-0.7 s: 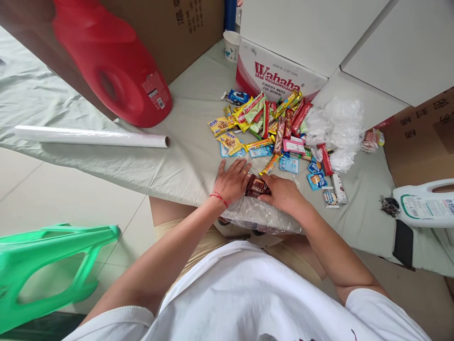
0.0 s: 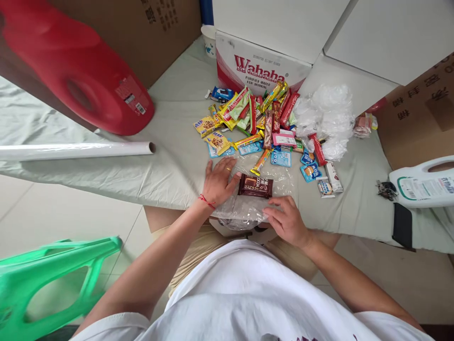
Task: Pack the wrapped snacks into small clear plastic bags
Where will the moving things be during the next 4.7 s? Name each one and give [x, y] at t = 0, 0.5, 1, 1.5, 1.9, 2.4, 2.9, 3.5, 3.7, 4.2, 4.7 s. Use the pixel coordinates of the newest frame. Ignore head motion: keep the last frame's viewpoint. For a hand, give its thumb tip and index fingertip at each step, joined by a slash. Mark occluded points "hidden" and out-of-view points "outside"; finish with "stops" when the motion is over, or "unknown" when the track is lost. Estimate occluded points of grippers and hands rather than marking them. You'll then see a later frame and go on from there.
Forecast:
dark brown snack packets: [255, 187] [255, 187] [258, 187] [262, 188] [257, 193] [246, 186] [249, 190] [259, 187] [260, 187] [246, 184] [269, 191]
clear plastic bag: [252, 201] [249, 182] [257, 184] [269, 185] [257, 190] [241, 186] [249, 189] [265, 190] [268, 192] [247, 186] [270, 191]
left hand: [238, 172]/[238, 161] [212, 172]/[219, 164] [248, 187]/[255, 178] [257, 180]/[251, 186] [251, 184]/[250, 188] [206, 157]/[213, 161] [241, 182]/[240, 186] [256, 201]/[264, 185] [255, 201]/[264, 186] [246, 206]/[256, 200] [271, 211]/[280, 198]
right hand: [269, 213]/[262, 212] [260, 172]/[262, 177] [262, 174]/[265, 180] [257, 160]/[256, 160] [257, 186]/[252, 188] [254, 199]/[239, 191] [252, 198]/[240, 194] [277, 196]/[278, 194] [284, 194]/[287, 197] [254, 177]/[253, 182] [286, 188]/[276, 193]

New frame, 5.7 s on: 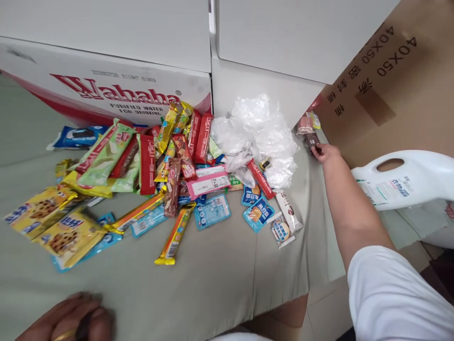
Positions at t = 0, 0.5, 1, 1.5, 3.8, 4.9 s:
dark brown snack packets: [312, 143] [311, 137] [309, 130] stops
clear plastic bag: [312, 143] [311, 137] [309, 130] stops
clear plastic bag: [243, 172] [243, 172] [277, 174] [238, 212] [227, 263] [232, 267]

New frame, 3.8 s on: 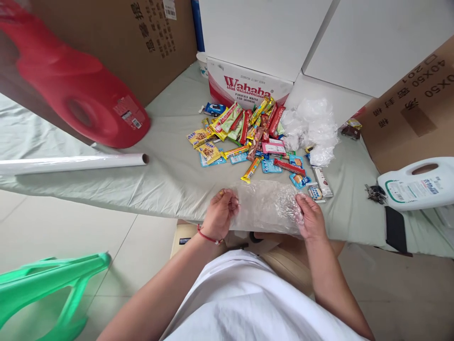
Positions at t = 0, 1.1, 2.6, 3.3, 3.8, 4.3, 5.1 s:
clear plastic bag: [266, 207] [267, 210] [240, 213] [244, 199] [236, 201] [234, 201] [239, 204]
left hand: [238, 188]/[234, 197] [259, 199]/[256, 203] [159, 224]/[156, 224] [214, 182]/[207, 189] [208, 182]/[201, 186] stops

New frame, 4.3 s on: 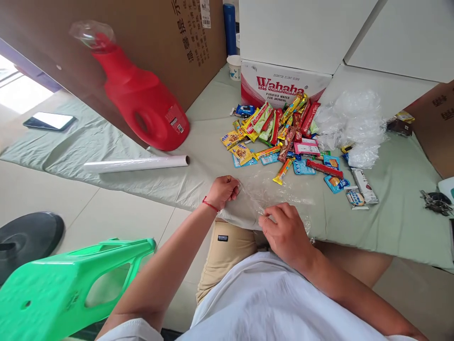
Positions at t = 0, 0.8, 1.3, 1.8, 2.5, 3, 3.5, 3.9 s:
clear plastic bag: [273, 204] [280, 206] [280, 208] [290, 216] [266, 204] stops
yellow-orange snack bar: [282, 171] [282, 171] [282, 171] [282, 171] [280, 172] [297, 141] [267, 151] [285, 153]
yellow-orange snack bar: [267, 152] [267, 152] [267, 152] [267, 152] [267, 152] [267, 152] [265, 157] [284, 148]
left hand: [243, 181]/[236, 186] [241, 181]/[236, 185] [240, 182]/[236, 183] [265, 206]/[271, 207] [263, 188]/[260, 174] [264, 188]/[261, 174] [259, 185]/[259, 171] [252, 180]/[258, 170]
right hand: [264, 221]/[260, 226] [255, 234]/[251, 232] [255, 236]/[253, 237] [244, 242]/[238, 231] [287, 168]/[279, 166] [300, 144]/[296, 140] [274, 154]/[271, 149] [286, 163]/[290, 158]

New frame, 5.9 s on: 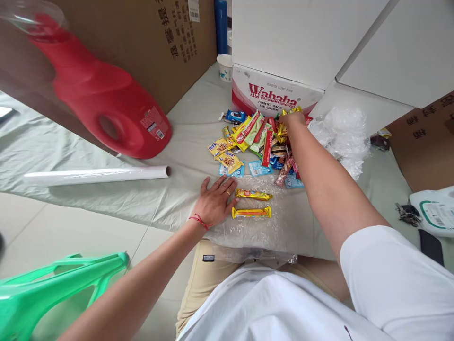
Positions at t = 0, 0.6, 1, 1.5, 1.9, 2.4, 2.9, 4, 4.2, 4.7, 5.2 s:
yellow-orange snack bar: [252, 212] [252, 212] [252, 212] [247, 213] [249, 216] [242, 219] [241, 225] [259, 245] [259, 245] [265, 246] [254, 237]
yellow-orange snack bar: [253, 195] [253, 195] [253, 195] [253, 195] [253, 195] [253, 195] [253, 195] [253, 195] [254, 198] [255, 205] [256, 205]
bunch of yellow snack bars: [287, 123] [286, 117] [300, 107] [242, 202] [242, 203] [238, 211] [237, 212] [256, 213] [256, 213] [258, 213] [251, 210]
left hand: [237, 198]/[241, 183] [235, 198]/[239, 184] [235, 198]/[239, 184] [233, 200]/[239, 184] [234, 201]/[238, 184] [233, 196]/[239, 183] [233, 195]/[238, 183] [233, 192]/[242, 180] [253, 217]/[260, 207] [255, 223]/[257, 214] [237, 222]/[234, 215]
right hand: [284, 114]/[290, 120] [278, 116]/[289, 117] [291, 109]/[297, 104] [246, 211]/[243, 197] [244, 206]/[238, 192] [241, 222]/[236, 202] [234, 226]/[234, 201] [253, 187]/[253, 187] [254, 188]/[253, 189] [260, 199]/[254, 198] [262, 225]/[247, 223]

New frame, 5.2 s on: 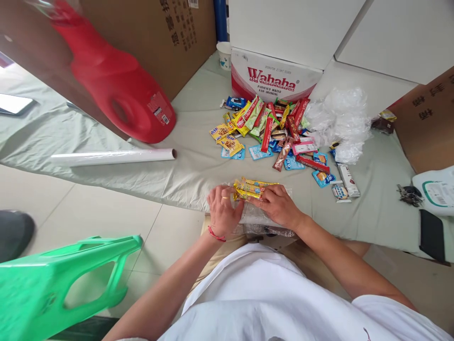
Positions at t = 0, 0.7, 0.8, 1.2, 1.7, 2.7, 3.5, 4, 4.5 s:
clear plastic bag: [255, 206] [243, 204] [244, 205] [245, 204] [252, 197] [265, 192] [264, 191] [256, 194] [246, 198]
yellow-orange snack bar: [250, 195] [255, 197] [256, 198] [259, 199] [264, 193] [270, 198] [264, 199] [259, 200] [250, 203]
yellow-orange snack bar: [255, 184] [254, 181] [253, 182] [250, 182] [253, 181] [261, 181] [263, 181] [255, 183] [246, 186]
bunch of yellow snack bars: [251, 189] [249, 190] [248, 190] [248, 190] [252, 187] [259, 190] [261, 190] [256, 193] [246, 196]
left hand: [238, 197]/[234, 191] [195, 203]/[204, 206] [205, 222]/[212, 222] [241, 231]/[251, 231] [245, 183]/[249, 185] [250, 184]/[252, 186] [250, 185]/[258, 182] [252, 187]/[257, 189] [254, 214]/[236, 179]
right hand: [262, 202]/[247, 200] [262, 199]/[248, 200] [261, 198]/[247, 199] [258, 212]/[249, 200] [260, 219]/[251, 201] [286, 176]/[283, 171] [281, 184]/[287, 187] [260, 179]/[256, 184] [259, 186]/[255, 185]

